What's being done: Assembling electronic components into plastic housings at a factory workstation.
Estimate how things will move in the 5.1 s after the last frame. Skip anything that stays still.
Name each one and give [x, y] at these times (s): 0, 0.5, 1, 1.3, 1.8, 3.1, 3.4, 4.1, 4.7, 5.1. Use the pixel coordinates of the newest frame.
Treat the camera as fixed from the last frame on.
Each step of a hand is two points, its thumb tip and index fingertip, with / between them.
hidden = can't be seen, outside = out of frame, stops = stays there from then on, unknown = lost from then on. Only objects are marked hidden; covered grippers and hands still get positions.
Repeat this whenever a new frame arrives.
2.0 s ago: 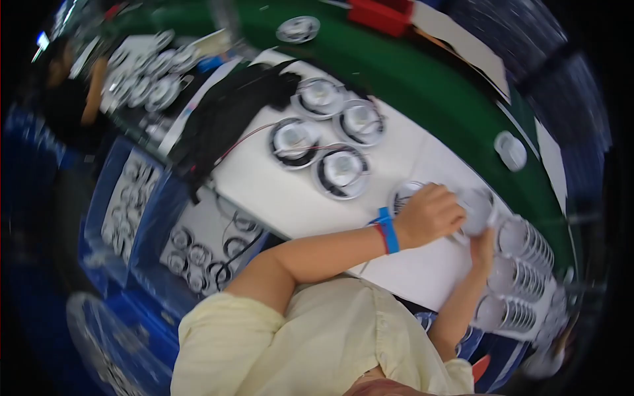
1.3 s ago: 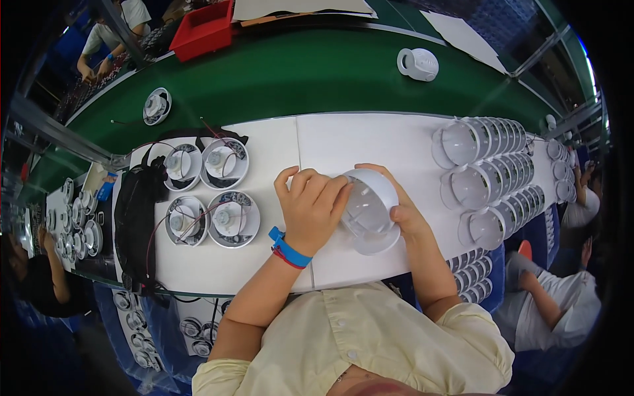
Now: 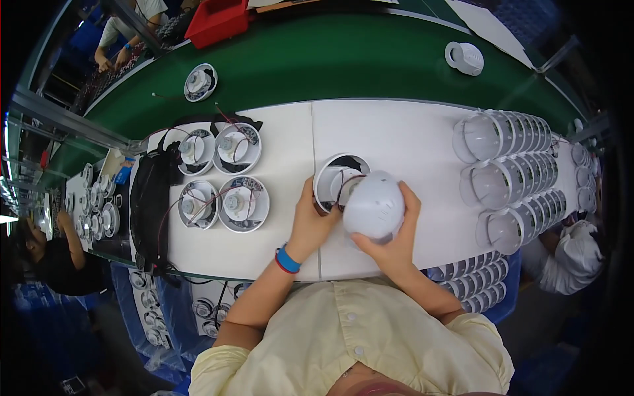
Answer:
white housing cover with ring stand: [374, 207] [360, 193] [340, 160] [363, 51] [501, 83] stops
white speaker bowl with wires: [341, 182] [341, 187] [331, 156] hidden hidden hidden hidden hidden hidden hidden
white speaker bowl with wires: [200, 82] [200, 82] [200, 82] [200, 82] [261, 74] [326, 164] [326, 164] [326, 164] [328, 173] [340, 162]
white housing cover with ring stand: hidden hidden hidden hidden hidden [420, 140] [371, 196] [368, 194] [401, 178] [366, 165]
left hand: [339, 205]/[326, 172] [355, 220]/[351, 172] [311, 144]/[346, 149] [338, 166]/[330, 148] [314, 156]/[304, 133] [346, 169]/[341, 169] [350, 171]/[346, 168] [346, 173]/[348, 170] [311, 187]/[297, 154] [350, 190]/[335, 152]
right hand: [358, 234]/[401, 181] [357, 221]/[384, 167] [353, 144]/[352, 122] [378, 43]/[393, 48] [272, 75]/[272, 62] [419, 153]/[420, 113] [394, 200]/[364, 150] [384, 198]/[360, 151] [394, 198]/[398, 145] [349, 193]/[393, 142]

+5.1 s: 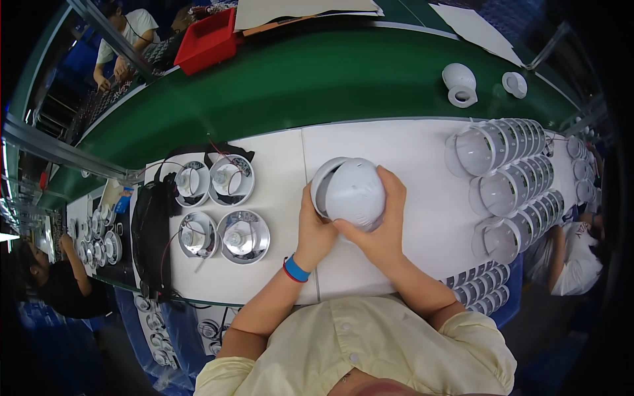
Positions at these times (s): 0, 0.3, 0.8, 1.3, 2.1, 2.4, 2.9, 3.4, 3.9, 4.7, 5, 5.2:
white speaker bowl with wires: [332, 188] [330, 198] [318, 205] hidden hidden hidden hidden hidden hidden hidden hidden hidden
white housing cover with ring stand: [356, 195] [349, 203] [320, 213] [326, 83] [472, 95] stops
white speaker bowl with wires: [231, 179] [231, 179] [231, 179] [231, 179] [261, 170] [330, 194] [331, 212] [327, 203] [330, 195] stops
left hand: [344, 214]/[327, 178] [343, 213]/[336, 173] [291, 183]/[323, 175] [328, 192]/[319, 172] [329, 195]/[336, 190] [336, 216]/[325, 199] [322, 229]/[315, 201] [313, 210]/[307, 191] [319, 211]/[305, 183] [357, 248]/[377, 228] [349, 229]/[372, 205] [353, 215]/[363, 189]
right hand: [342, 221]/[383, 167] [342, 228]/[373, 174] [332, 213]/[347, 164] [341, 60]/[357, 58] [287, 169]/[285, 149] [345, 212]/[352, 183] [358, 220]/[358, 216] [346, 226]/[344, 222] [353, 215]/[354, 211] [327, 226]/[334, 219] [377, 244]/[377, 195] [507, 190]/[513, 167]

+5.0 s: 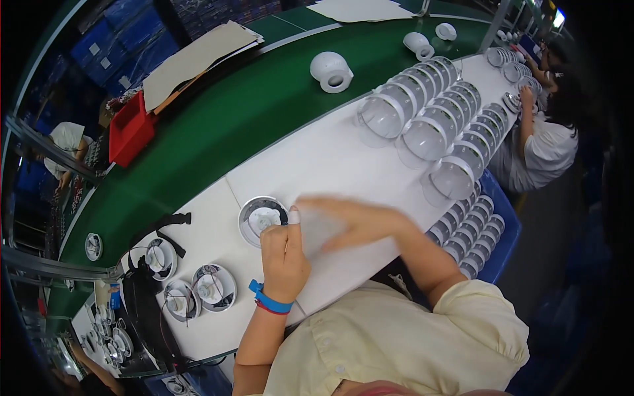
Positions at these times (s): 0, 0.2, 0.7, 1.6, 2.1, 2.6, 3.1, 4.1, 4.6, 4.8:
white speaker bowl with wires: [263, 221] [263, 221] [263, 221] [263, 221] [263, 221] [273, 218] [282, 212] [271, 209] [265, 216] [265, 212]
white housing cover with ring stand: [423, 142] [430, 139] [365, 193] [318, 238] [317, 238] [326, 205] [322, 202] [317, 210] stops
left hand: [292, 241]/[295, 212] [286, 227]/[277, 202] [289, 218]/[286, 219] [299, 221]/[292, 219] [300, 221]/[292, 216] [255, 234]/[238, 218] [284, 235]/[266, 208] [277, 230]/[260, 211] stops
right hand: [328, 243]/[306, 201] [436, 132]/[430, 109] [383, 213]/[373, 162] [342, 230]/[303, 202] [333, 231]/[302, 202] [331, 238]/[322, 176] [337, 208]/[321, 179] [272, 207]/[273, 206] [278, 193]/[270, 176] [336, 229]/[333, 184]

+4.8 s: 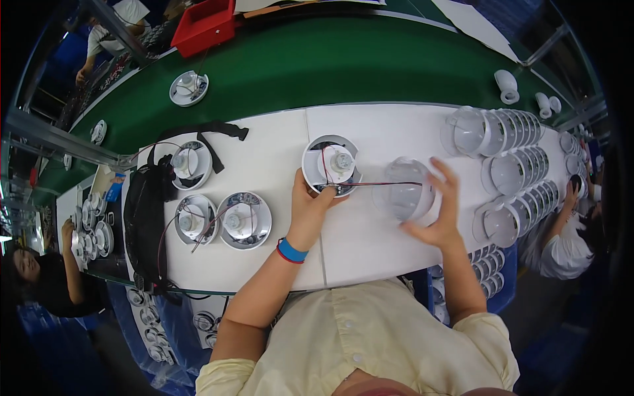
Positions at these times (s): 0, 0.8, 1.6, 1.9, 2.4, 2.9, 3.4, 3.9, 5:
white speaker bowl with wires: [331, 165] [317, 158] [301, 175] [314, 183] hidden hidden hidden hidden hidden
white housing cover with ring stand: [407, 188] [348, 168] [315, 178] [323, 188] [370, 60] [469, 79] stops
white speaker bowl with wires: [188, 88] [188, 88] [188, 88] [188, 88] [188, 88] [261, 63] [301, 130] [332, 173] [332, 173]
white housing cover with ring stand: hidden hidden hidden hidden hidden hidden [473, 130] [473, 130] [390, 169]
left hand: [332, 187]/[323, 164] [328, 180]/[303, 151] [276, 160]/[307, 139] [288, 159]/[329, 159] [306, 171]/[321, 166] [317, 180]/[323, 168] [310, 169]/[296, 142] [382, 206]/[406, 186] [358, 172]/[352, 171]
right hand: [401, 215]/[423, 173] [327, 202]/[370, 137] [316, 198]/[337, 145] [340, 182]/[330, 142] [380, 51]/[387, 51] [271, 57]/[268, 56] [319, 128]/[315, 133] [392, 157]/[395, 143] [419, 155]/[387, 136]

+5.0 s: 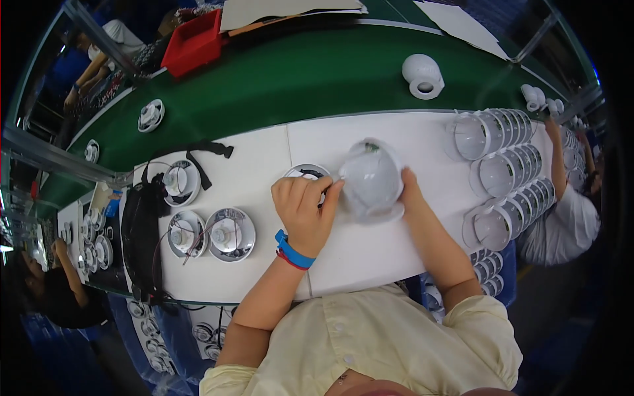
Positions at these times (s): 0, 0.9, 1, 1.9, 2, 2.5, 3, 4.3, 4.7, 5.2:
white speaker bowl with wires: [308, 182] [308, 182] [308, 182] [321, 182] [320, 181] [329, 185] [325, 185] [320, 180] [309, 155] [313, 163]
white housing cover with ring stand: [371, 180] [374, 189] [378, 184] [381, 171] [384, 165] [373, 159] [373, 159] [373, 159] [362, 139] [336, 161]
left hand: [339, 185]/[331, 184] [307, 187]/[292, 172] [292, 185]/[272, 167] [318, 204]/[315, 182] [320, 204]/[314, 182] [333, 212]/[316, 185] [334, 212]/[316, 185] [313, 202]/[304, 171] [314, 178]/[304, 151] [328, 188]/[306, 155]
right hand: [401, 165]/[371, 146] [372, 226]/[370, 159] [371, 225]/[377, 155] [375, 203]/[399, 155] [380, 200]/[408, 161] [344, 207]/[348, 202] [340, 206]/[346, 207] [403, 187]/[414, 152] [360, 153]/[367, 108] [324, 189]/[359, 138]

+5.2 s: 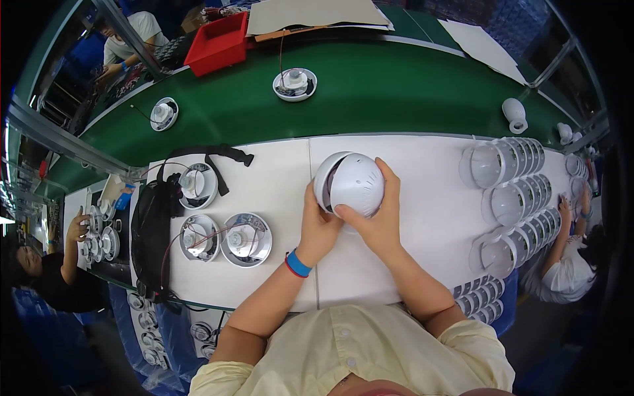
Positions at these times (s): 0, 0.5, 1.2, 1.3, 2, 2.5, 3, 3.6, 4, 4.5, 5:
white speaker bowl with wires: [332, 182] [318, 199] [320, 200] [313, 201] [329, 191] hidden hidden hidden hidden hidden hidden
white housing cover with ring stand: [357, 185] [333, 204] [317, 222] [305, 226] [316, 213] [427, 83] [451, 99] stops
white speaker bowl with wires: [294, 84] [294, 84] [294, 84] [294, 84] [294, 84] [294, 84] [370, 66] [211, 303] [190, 296] [201, 298] [320, 205]
left hand: [343, 207]/[325, 173] [292, 187]/[319, 162] [295, 186]/[322, 163] [285, 184]/[316, 162] [304, 174]/[340, 178] [339, 204]/[338, 192] [338, 201]/[336, 185] [341, 213]/[333, 199] [336, 211]/[330, 200] [338, 213]/[336, 204] [306, 221]/[312, 212]
right hand: [340, 208]/[379, 161] [328, 226]/[356, 171] [329, 220]/[359, 168] [324, 222]/[351, 168] [364, 172]/[352, 160] [430, 69]/[435, 78] [392, 95]/[389, 93] [379, 181]/[378, 170] [344, 231]/[341, 217] [349, 232]/[344, 223] [332, 244]/[326, 230]

